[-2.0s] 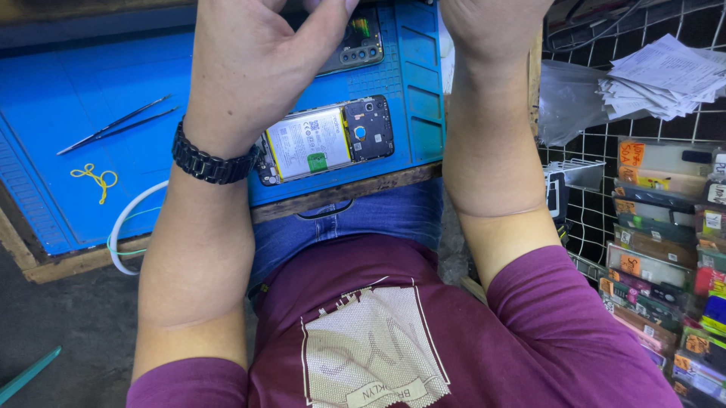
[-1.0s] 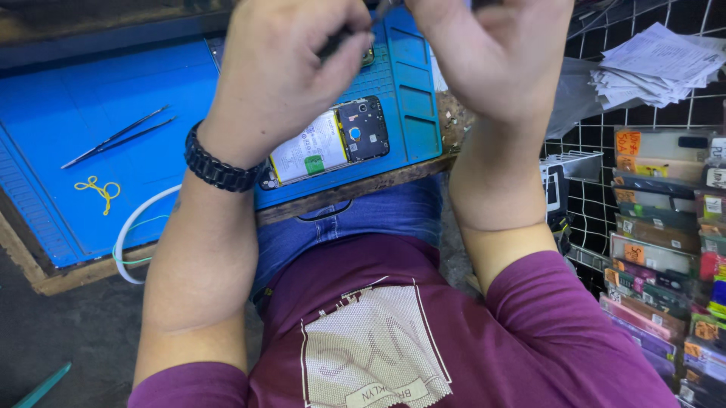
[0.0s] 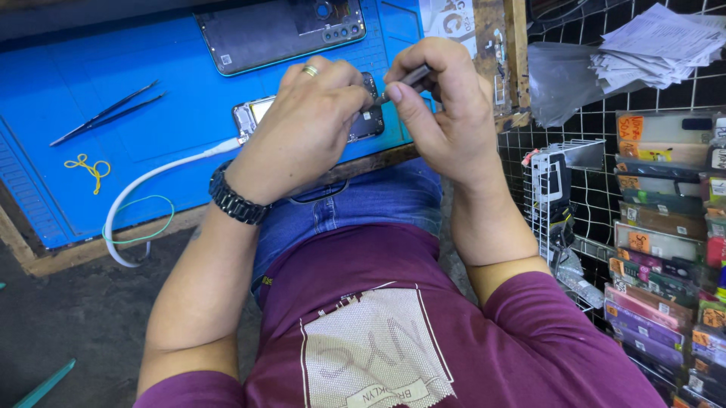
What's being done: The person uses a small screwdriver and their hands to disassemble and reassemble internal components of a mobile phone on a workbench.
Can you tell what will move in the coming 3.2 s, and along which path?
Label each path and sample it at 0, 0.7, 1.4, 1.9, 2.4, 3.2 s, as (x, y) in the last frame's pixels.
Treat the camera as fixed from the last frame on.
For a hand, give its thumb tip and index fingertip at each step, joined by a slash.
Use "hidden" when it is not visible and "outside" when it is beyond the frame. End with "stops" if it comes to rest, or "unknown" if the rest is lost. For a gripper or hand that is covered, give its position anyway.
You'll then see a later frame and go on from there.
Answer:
small silver precision screwdriver: (413, 78) (405, 94) (396, 110) hidden hidden hidden
left hand: (348, 114)/(366, 109) (337, 123)/(362, 121) (340, 128)/(363, 124) (341, 133)/(361, 108) (339, 148)/(341, 83) (337, 146)/(332, 90)
right hand: (392, 83)/(408, 68) (379, 104)/(393, 80) (376, 117)/(390, 99) (381, 135)/(392, 127) (371, 144)/(393, 137) (373, 149)/(383, 142)

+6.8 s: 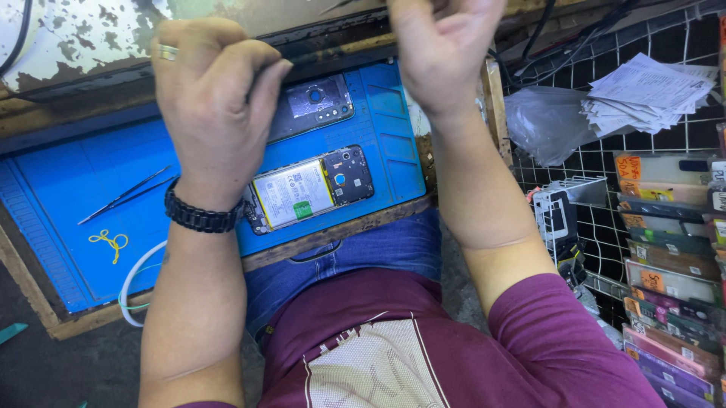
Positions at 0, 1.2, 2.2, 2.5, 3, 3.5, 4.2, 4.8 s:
small silver precision screwdriver: hidden (371, 10) (367, 41) (360, 71) (350, 89) stops
left hand: (274, 76)/(266, 69) (304, 69)/(295, 67) (318, 95)/(304, 94) (328, 115)/(310, 113) (330, 136)/(312, 129) stops
right hand: outside (359, 14)/outside (355, 58)/(355, 45) (350, 90)/(355, 82) (349, 111)/(338, 94) stops

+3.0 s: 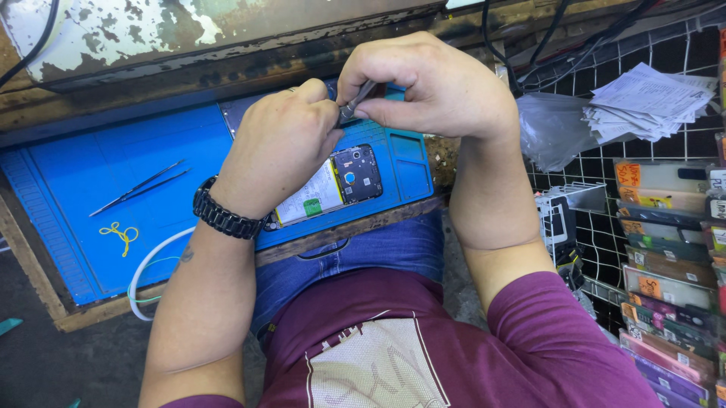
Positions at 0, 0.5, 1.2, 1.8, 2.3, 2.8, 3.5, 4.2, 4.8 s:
small silver precision screwdriver: (363, 92) (361, 92) (360, 91) (361, 91) (361, 90) (359, 89) (362, 91) (353, 85) (355, 119)
left hand: (340, 138)/(323, 131) (337, 136)/(321, 128) (337, 136)/(322, 130) (336, 135)/(321, 129) (336, 135)/(319, 130) (334, 135)/(317, 130) (336, 136)/(319, 130) (333, 136)/(313, 132) (322, 157)/(341, 152)
right hand: (362, 113)/(351, 96) (359, 112)/(347, 92) (358, 110)/(348, 93) (359, 113)/(348, 94) (358, 112)/(348, 92) (356, 112)/(347, 92) (356, 113)/(346, 93) (351, 103)/(352, 92) (356, 136)/(356, 121)

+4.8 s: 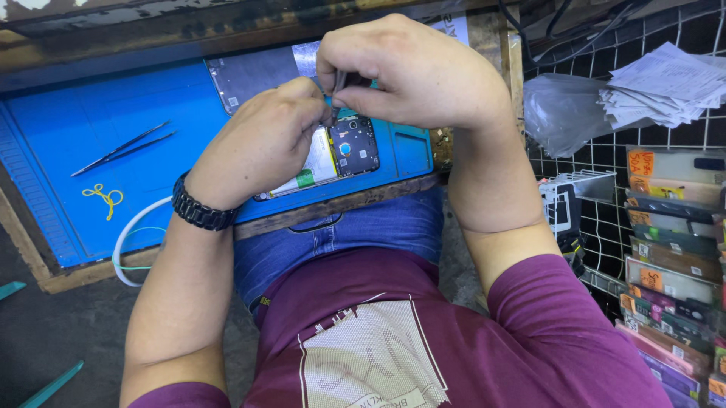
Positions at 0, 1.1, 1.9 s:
left hand: (307, 124)/(328, 120) (296, 94)/(315, 88) (287, 84)/(304, 76)
right hand: (341, 100)/(341, 83) (342, 129)/(357, 109) (338, 117)/(353, 107)

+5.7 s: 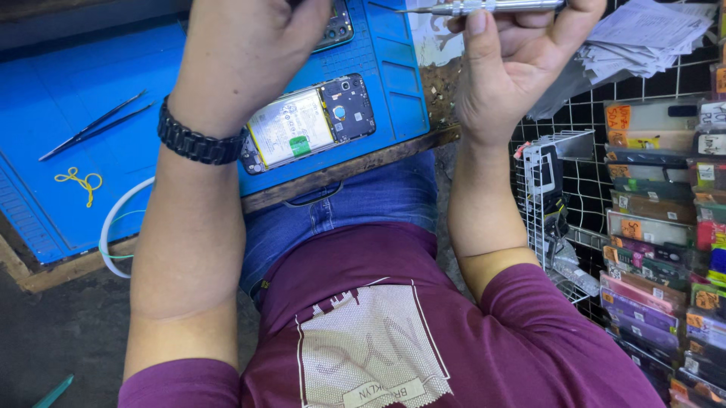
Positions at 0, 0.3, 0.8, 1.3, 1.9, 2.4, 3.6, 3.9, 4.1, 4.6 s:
small silver precision screwdriver: (497, 6) (502, 6) (503, 8) (489, 15) (487, 20) (480, 24) (469, 28) (471, 29) (471, 29) (464, 32)
left hand: outside/(322, 3) (352, 15)/(351, 5) (363, 28)/(368, 20) (359, 28)/(375, 20) (378, 39)/(388, 13) (380, 42)/(396, 18) (378, 48)/(396, 30) (382, 49)/(397, 37) (384, 49)/(393, 44) (385, 50)/(387, 52)
right hand: (473, 14)/outside (483, 11)/outside (487, 18)/outside (473, 21)/outside (470, 24)/outside (462, 31)/outside (448, 33)/outside (450, 32)/outside (452, 30)/outside (446, 34)/outside

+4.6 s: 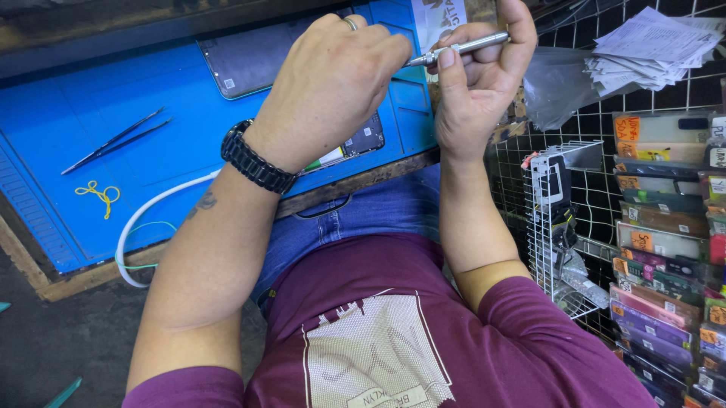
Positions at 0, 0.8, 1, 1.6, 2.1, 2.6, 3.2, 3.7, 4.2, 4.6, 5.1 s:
small silver precision screwdriver: (459, 49) (454, 47) (453, 48) (454, 49) (454, 49) (455, 51) (455, 48) (378, 77) (362, 103) (364, 114) (359, 113)
left hand: (382, 69)/(383, 71) (388, 73)/(386, 69) (389, 74)/(386, 71) (385, 71)/(382, 72) (388, 72)/(382, 72) (385, 71)/(383, 72) (382, 70)/(386, 65) (331, 114)/(333, 100) (312, 139)/(337, 107) (314, 158)/(336, 120) (307, 158)/(329, 116)
right hand: (441, 51)/outside (436, 51)/(500, 6) (435, 51)/(499, 6) (434, 50)/(503, 4) (434, 53)/(499, 4) (435, 53)/(501, 3) (437, 53)/(500, 5) (359, 93)/(387, 42) (348, 113)/(358, 68) (353, 125)/(359, 83) (348, 122)/(353, 81)

